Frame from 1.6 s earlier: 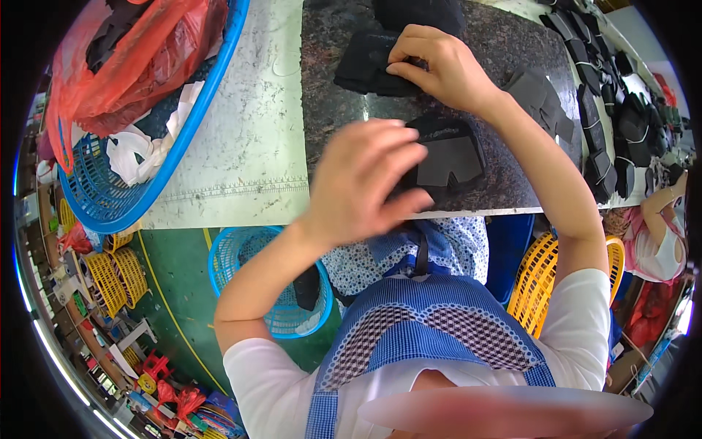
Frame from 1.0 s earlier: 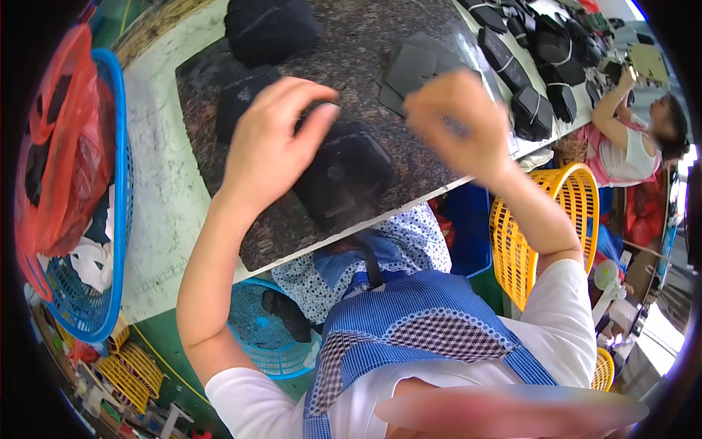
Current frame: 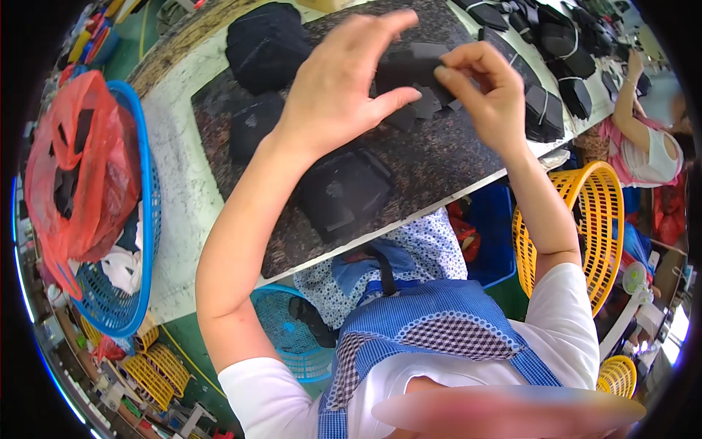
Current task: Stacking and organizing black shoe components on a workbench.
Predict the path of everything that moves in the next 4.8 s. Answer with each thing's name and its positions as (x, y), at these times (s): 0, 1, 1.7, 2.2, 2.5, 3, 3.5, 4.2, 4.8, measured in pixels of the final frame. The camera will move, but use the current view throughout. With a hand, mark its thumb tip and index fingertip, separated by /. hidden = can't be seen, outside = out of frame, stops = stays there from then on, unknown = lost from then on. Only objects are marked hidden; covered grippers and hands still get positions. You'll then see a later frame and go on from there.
gray notched shoe piece: (410, 72) (347, 99) (276, 259) (340, 192) (342, 186) (344, 187) (344, 187) hidden hidden
black fabric shoe piece: (254, 125) (254, 125) (254, 125) (254, 125) (254, 125) (258, 135) (250, 99) (346, 188) (346, 188)
gray notched shoe piece: hidden hidden hidden hidden hidden hidden hidden (429, 71) (339, 190)
left hand: (405, 87)/(407, 31) (408, 153)/(375, 143) (296, 267)/(280, 271) (326, 207)/(323, 227) (332, 198)/(323, 219) (283, 193)/(271, 201) (284, 161)/(275, 149) (313, 139)/(322, 122) (321, 204)/(319, 215)
right hand: (445, 73)/(449, 59) (382, 101)/(372, 105) (441, 126)/(440, 98) (372, 184)/(392, 194) (368, 179)/(391, 186) (279, 134)/(274, 120) (268, 91)/(275, 85) (440, 92)/(441, 76) (362, 187)/(397, 194)

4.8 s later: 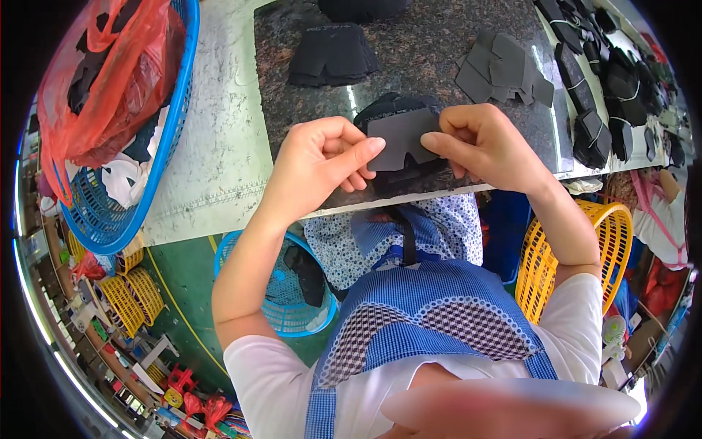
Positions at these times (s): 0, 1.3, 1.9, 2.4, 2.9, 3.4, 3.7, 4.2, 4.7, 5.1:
black fabric shoe piece: (332, 54) (406, 131) (397, 105) (397, 105) (397, 105) hidden hidden hidden hidden hidden
gray notched shoe piece: hidden hidden (554, 73) (409, 144) (405, 137) (413, 140) hidden hidden hidden hidden
black fabric shoe piece: hidden (332, 53) (332, 53) (332, 53) (332, 53) (331, 55) (396, 128) (413, 139) stops
left hand: (381, 146)/(372, 158) (363, 74)/(353, 59) (469, 113)/(475, 58) (389, 153)/(381, 171) (379, 140)/(351, 150) (337, 108)/(321, 92) (337, 79)/(322, 67) (460, 110)/(458, 85) (458, 105)/(456, 83) (457, 99)/(451, 82)
right hand: (429, 142)/(459, 160) (456, 142)/(455, 127) (558, 73)/(557, 57) (441, 149)/(461, 172) (432, 133)/(466, 145) (346, 48)/(348, 37) (435, 148)/(435, 123) (497, 54)/(501, 38) (510, 44)/(518, 19) (512, 84)/(512, 79)

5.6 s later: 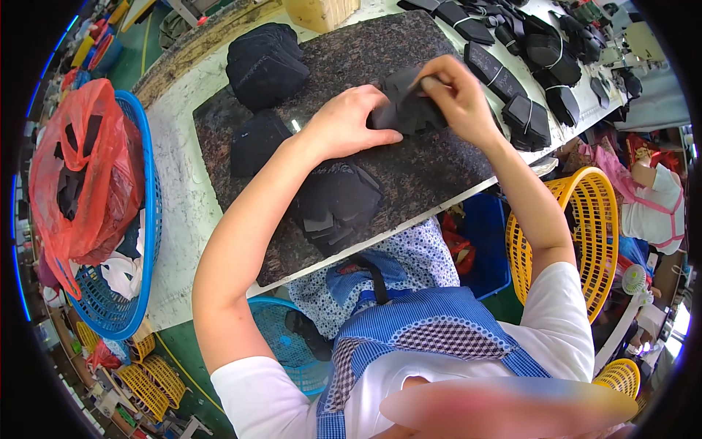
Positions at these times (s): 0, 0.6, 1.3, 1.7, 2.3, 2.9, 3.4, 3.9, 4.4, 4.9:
stack of black and gray shoe pieces: (338, 207) (338, 207) (338, 207) (338, 207) (340, 191) (301, 193) (325, 219) (253, 386) (299, 323) (295, 321)
gray notched shoe piece: (408, 101) (386, 106) (368, 281) (334, 191) hidden hidden hidden hidden hidden hidden
left hand: (398, 140)/(387, 107) (373, 118)/(378, 113) (347, 296)/(336, 289) (318, 190)/(311, 204) (351, 237)/(351, 224) (327, 218)/(250, 165) (357, 236)/(311, 208) (264, 374)/(261, 376) (290, 321)/(295, 323) (288, 320)/(286, 324)
right hand: (427, 84)/(424, 74) (380, 120)/(389, 97) (385, 268)/(401, 271) (356, 188)/(379, 206) (355, 196)/(338, 149) (334, 215)/(303, 145) (305, 209)/(316, 196) (216, 314)/(202, 297) (209, 280)/(207, 274) (221, 298)/(214, 288)

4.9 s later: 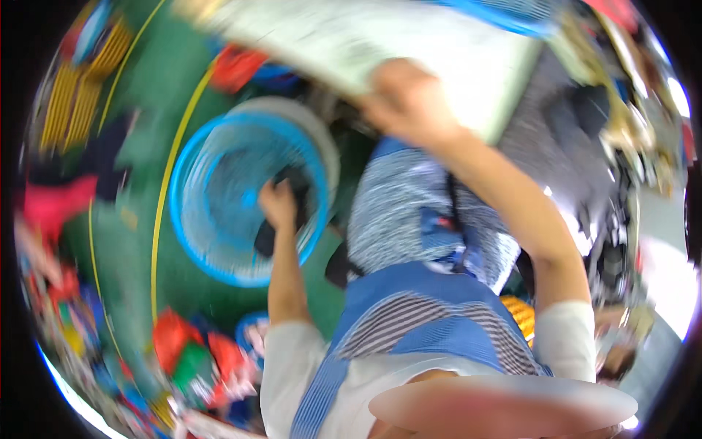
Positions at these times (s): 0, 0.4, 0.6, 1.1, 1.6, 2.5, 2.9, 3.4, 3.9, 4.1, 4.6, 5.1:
stack of black and gray shoe pieces: (292, 193) (390, 193) (390, 193) hidden hidden hidden hidden hidden hidden hidden hidden hidden
black fabric shoe piece: (553, 115) (553, 115) (539, 112) (548, 196) (555, 183) (555, 183) (555, 183) (555, 183) hidden hidden hidden hidden
gray notched shoe piece: hidden hidden hidden hidden (584, 242) (547, 196) (556, 199) (556, 199) hidden hidden hidden hidden
black fabric shoe piece: hidden hidden hidden (565, 125) (565, 125) (565, 125) (558, 115) (614, 159) (569, 204) stops
gray notched shoe piece: hidden hidden hidden hidden hidden hidden hidden hidden (567, 191) (569, 195) (537, 231) (526, 187)
left hand: (281, 185)/(271, 185) (291, 128)/(313, 156) (503, 143)/(491, 145) (535, 138)/(551, 122) (541, 230)/(548, 213) (535, 191)/(521, 188) (527, 182)/(529, 173) (539, 146)/(548, 128) (566, 187)/(577, 173) (565, 186)/(569, 175) (536, 220)/(544, 213) (537, 176)/(523, 171)
right hand: (365, 105)/(378, 91) (550, 127)/(561, 119) (549, 125)/(549, 122) (542, 232)/(556, 219) (568, 231)/(577, 231) (540, 204)/(542, 215) (546, 137)/(555, 129) (602, 182)/(606, 179) (565, 204)/(584, 196) (566, 205)/(588, 195) (548, 251)/(557, 230) (543, 199)/(540, 213)

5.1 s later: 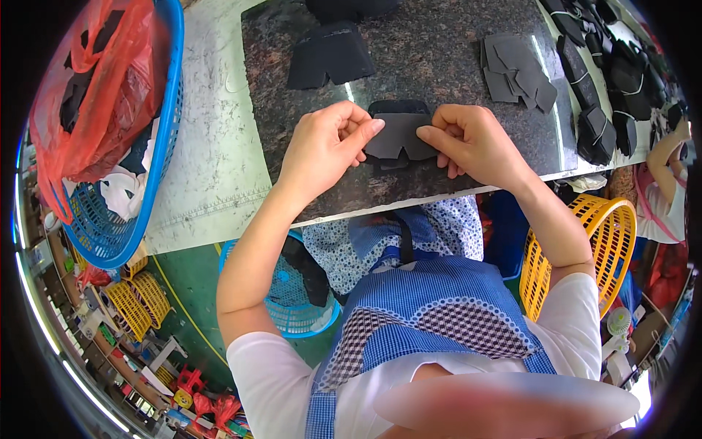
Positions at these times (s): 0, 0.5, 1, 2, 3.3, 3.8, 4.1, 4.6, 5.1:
black fabric shoe piece: (329, 57) (329, 57) outside (404, 104) (404, 104) (404, 104) hidden hidden hidden
gray notched shoe piece: hidden hidden hidden (490, 68) (409, 135) (412, 133) hidden hidden hidden
black fabric shoe piece: hidden hidden (333, 59) (333, 59) (333, 59) (332, 23) (400, 130) (409, 151) (409, 151)
left hand: (383, 126)/(370, 134) (432, 224)/(415, 147) (366, 107)/(335, 65) (462, 85)/(464, 58) (354, 143)/(337, 147) (361, 118)/(350, 88) (360, 79)/(352, 67) (481, 95)/(482, 26) (481, 94)/(478, 35)
right hand: (423, 134)/(440, 147) (395, 92)/(407, 80) (442, 34)/(441, 28) (501, 55)/(511, 51) (434, 118)/(451, 111) (366, 26)/(366, 26) (441, 159)/(443, 146) (485, 66)/(497, 40) (508, 85)/(516, 79)

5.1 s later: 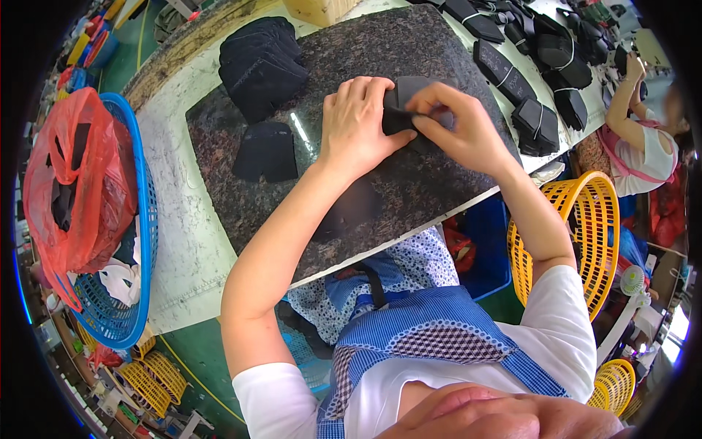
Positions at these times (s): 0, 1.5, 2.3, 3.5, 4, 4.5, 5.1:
gray notched shoe piece: (404, 114) (345, 203) hidden hidden hidden hidden hidden
black fabric shoe piece: (265, 151) (257, 154) (325, 185) (325, 185) hidden hidden hidden
gray notched shoe piece: hidden hidden (408, 98) (343, 199) (348, 206) hidden hidden
black fabric shoe piece: hidden hidden (264, 151) (264, 151) (254, 152) (363, 210) (363, 210)
left hand: (407, 134)/(388, 78) (301, 214)/(285, 211) (423, 189)/(429, 146) (331, 198)/(320, 210) (294, 217)/(280, 225) (363, 205)/(359, 187) (418, 167)/(423, 125)
right hand: (425, 118)/(432, 108) (283, 164)/(280, 150) (423, 91)/(413, 65) (364, 192)/(389, 201) (284, 168)/(279, 153) (406, 169)/(401, 157) (452, 94)/(454, 86)

